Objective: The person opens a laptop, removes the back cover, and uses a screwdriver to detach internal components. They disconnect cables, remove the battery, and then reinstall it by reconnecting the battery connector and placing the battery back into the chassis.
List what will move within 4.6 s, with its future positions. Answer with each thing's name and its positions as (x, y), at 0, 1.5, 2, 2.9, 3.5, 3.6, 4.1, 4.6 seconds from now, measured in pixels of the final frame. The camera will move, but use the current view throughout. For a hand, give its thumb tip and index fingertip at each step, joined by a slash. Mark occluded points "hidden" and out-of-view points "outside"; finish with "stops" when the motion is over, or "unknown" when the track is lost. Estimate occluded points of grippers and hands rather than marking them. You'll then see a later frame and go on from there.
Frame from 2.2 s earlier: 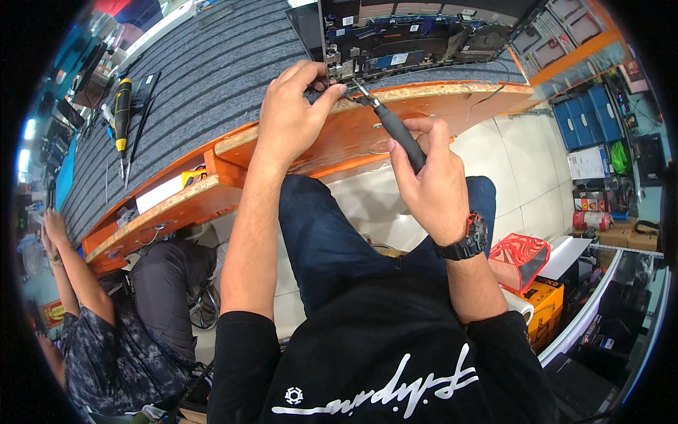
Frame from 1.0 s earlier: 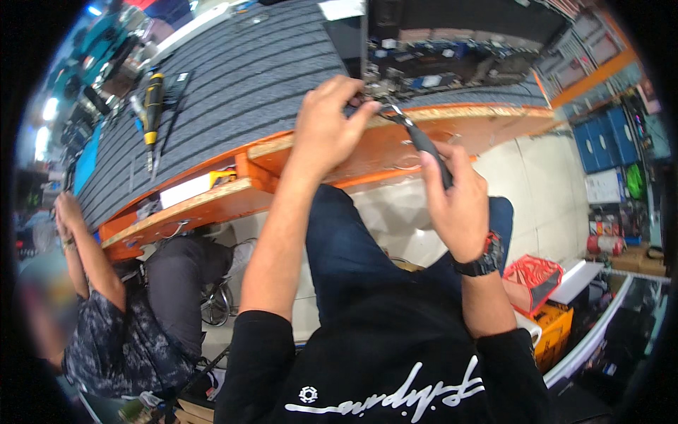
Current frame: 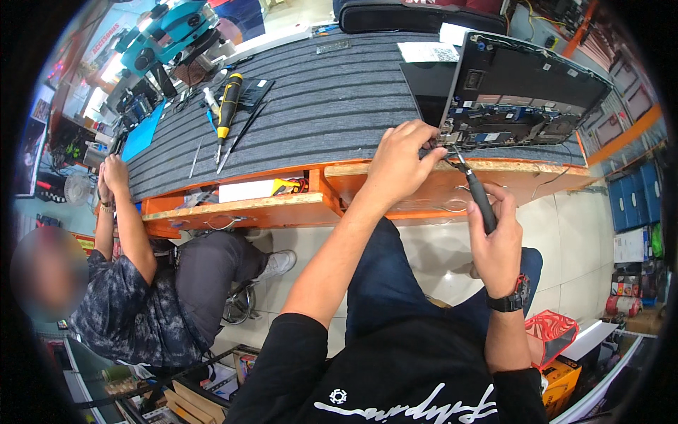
dark gray precision screwdriver: (478, 192) (468, 188) (480, 194) (421, 249) (316, 115) (317, 113) (323, 113) (323, 113)
black cable with flat connector: (426, 152) (419, 149) (417, 148) (441, 152) (460, 155) stops
left hand: (445, 153)/(434, 138) (438, 151)/(427, 143) (438, 147)/(425, 141) (434, 275)/(437, 249) (323, 119)/(310, 115) (324, 117)/(310, 109) (392, 140)/(388, 126) (413, 139)/(409, 128)
right hand: (477, 207)/(488, 192) (469, 202)/(480, 195) (482, 207)/(491, 198) (434, 273)/(443, 229) (605, 185)/(594, 176) (605, 164)/(595, 155) (592, 126)/(579, 119) (576, 130)/(569, 125)

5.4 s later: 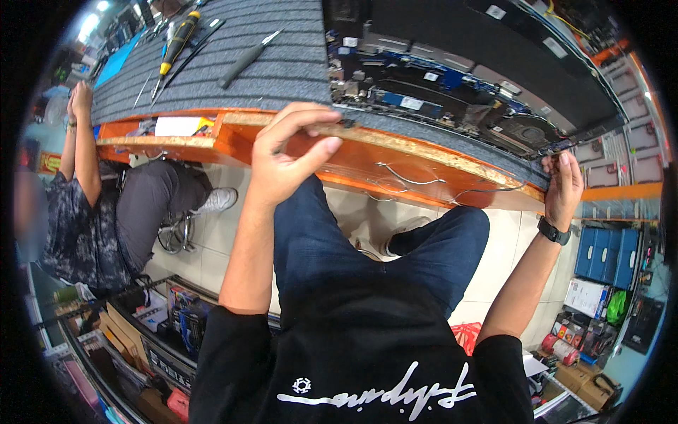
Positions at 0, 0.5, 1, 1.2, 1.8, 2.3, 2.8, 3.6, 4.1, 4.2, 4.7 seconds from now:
laptop with exposed internals: (471, 66) (471, 66) (471, 66) (462, 62) (463, 69) (463, 63) (454, 60) (444, 58) (416, 42) stops
left hand: (330, 144)/(332, 118) (341, 116)/(339, 105) (317, 82)/(316, 63) (324, 72)/(329, 61) (302, 68)/(305, 61) (304, 56)/(308, 51) (321, 52)/(323, 52) (338, 47)/(343, 52) (321, 50)/(331, 48) (324, 88)/(326, 76) (345, 125)/(346, 110)
right hand: (563, 158)/(554, 149) (586, 167)/(579, 154) (600, 161)/(592, 141) (573, 157)/(569, 141) (558, 145)/(554, 130) (557, 133)/(550, 120) (555, 128)/(547, 117) (555, 123)/(546, 115) (597, 122)/(595, 118) (558, 104)/(563, 99) (378, 83)/(376, 67)

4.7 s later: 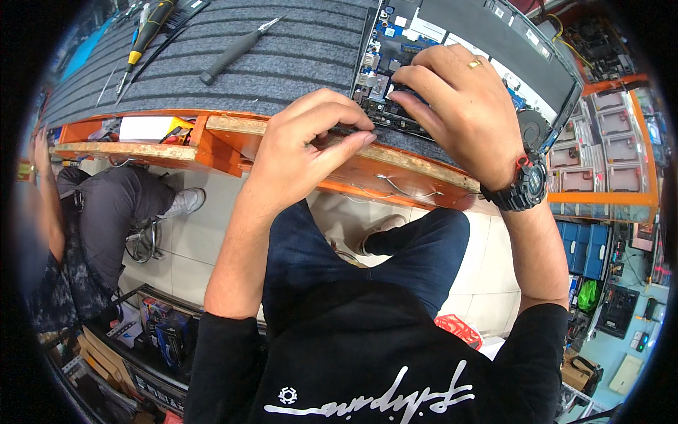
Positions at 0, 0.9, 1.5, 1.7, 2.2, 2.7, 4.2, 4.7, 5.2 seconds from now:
black cable with flat connector: (369, 130) (382, 86) (385, 84) (386, 84) (387, 84) (388, 85) hidden hidden hidden
left hand: (362, 140)/(365, 124) (369, 94)/(364, 87) (371, 88)/(366, 81) (371, 89)/(365, 83) (372, 88)/(367, 83) (373, 89)/(368, 83) (362, 115)/(357, 103) (355, 109)/(350, 97) (362, 111)/(359, 102)
right hand: (406, 99)/(409, 82) (408, 78)/(403, 64) (410, 77)/(403, 64) (412, 77)/(414, 67) (414, 76)/(416, 69) (415, 74)/(418, 67) (572, 170)/(567, 162) (550, 160)/(542, 152) (586, 178)/(586, 166)

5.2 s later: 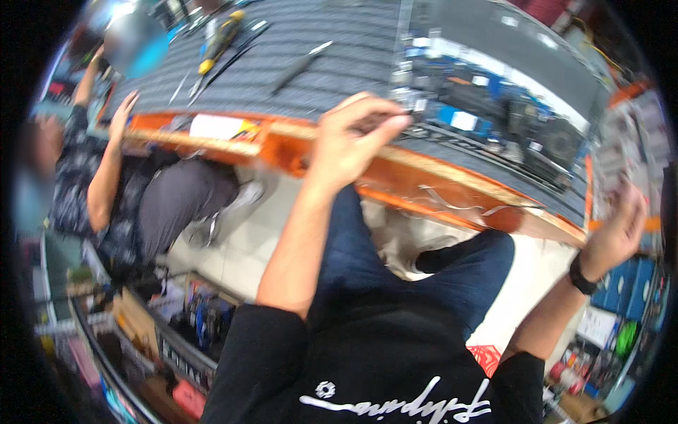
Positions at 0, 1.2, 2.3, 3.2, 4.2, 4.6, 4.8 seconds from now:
left hand: (400, 124)/(398, 116) (402, 107)/(399, 102) (403, 104)/(400, 98) (403, 103)/(399, 97) (405, 106)/(401, 97) stops
right hand: (619, 189)/(620, 176) (434, 97)/(439, 88) unknown

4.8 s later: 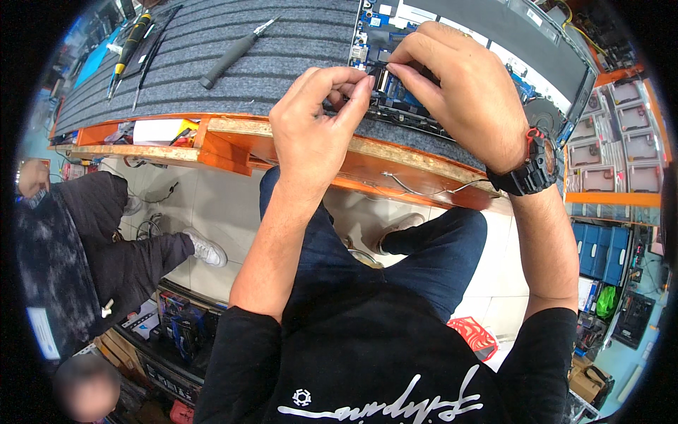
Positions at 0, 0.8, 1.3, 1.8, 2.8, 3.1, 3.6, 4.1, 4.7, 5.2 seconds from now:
left hand: (368, 86)/(360, 75) (368, 86)/(361, 76) (363, 95)/(359, 82) (366, 112)/(367, 88) (366, 111)/(366, 88) (367, 110)/(368, 88) (369, 109)/(369, 88) (372, 109)/(371, 87) (370, 109)/(369, 88) (371, 100)/(368, 81)
right hand: (401, 70)/(407, 60) (400, 72)/(408, 61) (405, 77)/(406, 65) (418, 91)/(406, 73) (417, 88)/(408, 72) stops

